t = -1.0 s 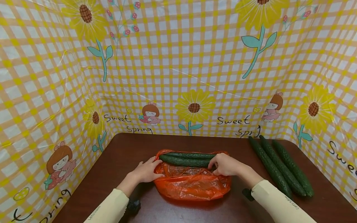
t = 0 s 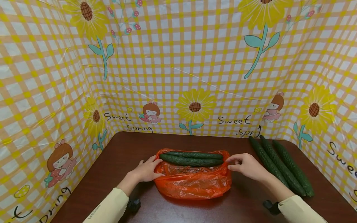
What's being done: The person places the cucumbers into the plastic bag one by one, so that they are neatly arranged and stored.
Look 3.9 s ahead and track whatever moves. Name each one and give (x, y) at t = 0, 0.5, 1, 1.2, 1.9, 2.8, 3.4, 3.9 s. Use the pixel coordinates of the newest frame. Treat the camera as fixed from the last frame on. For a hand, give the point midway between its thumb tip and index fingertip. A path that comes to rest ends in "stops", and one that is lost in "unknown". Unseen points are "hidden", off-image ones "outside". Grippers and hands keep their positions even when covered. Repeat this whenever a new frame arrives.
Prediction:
long green cucumber: (269, 164) (269, 164) (269, 164) (269, 164) (269, 164) (269, 164) (261, 170) (258, 170)
right hand: (235, 163) (249, 162) (258, 161) (263, 161) (275, 163) (280, 170) (277, 167) (271, 171)

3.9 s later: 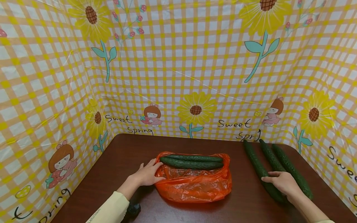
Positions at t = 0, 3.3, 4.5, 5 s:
long green cucumber: (261, 170) (252, 171) (232, 164) (220, 163)
right hand: (272, 175) (267, 170) (250, 165) (236, 165)

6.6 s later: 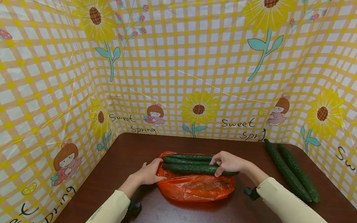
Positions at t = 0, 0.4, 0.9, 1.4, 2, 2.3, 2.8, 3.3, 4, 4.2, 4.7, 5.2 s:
right hand: (223, 170) (222, 169) (226, 169) (225, 169) (216, 170) (216, 171) (217, 172) (228, 174) (235, 173) (235, 175) (239, 173) (241, 173)

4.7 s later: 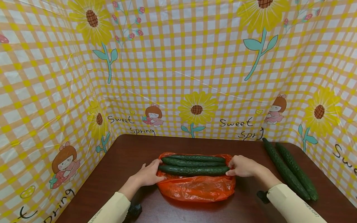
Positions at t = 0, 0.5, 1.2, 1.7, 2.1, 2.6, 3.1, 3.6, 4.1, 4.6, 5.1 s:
right hand: (237, 172) (239, 172) (239, 171) (238, 175) (237, 172) (236, 172) (235, 171) (234, 170) (236, 168) (241, 165) (250, 162)

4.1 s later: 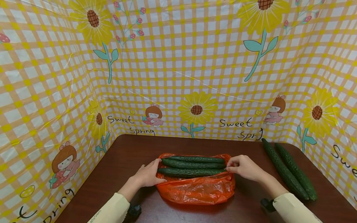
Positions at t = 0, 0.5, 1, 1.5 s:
right hand: (235, 168) (241, 165) (250, 163) (261, 162)

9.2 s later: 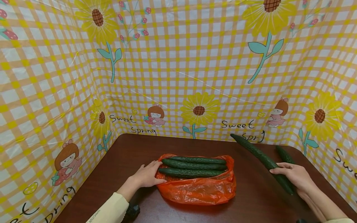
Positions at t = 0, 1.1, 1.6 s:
long green cucumber: (264, 160) (234, 153) (220, 153)
right hand: (280, 164) (251, 156) (238, 155)

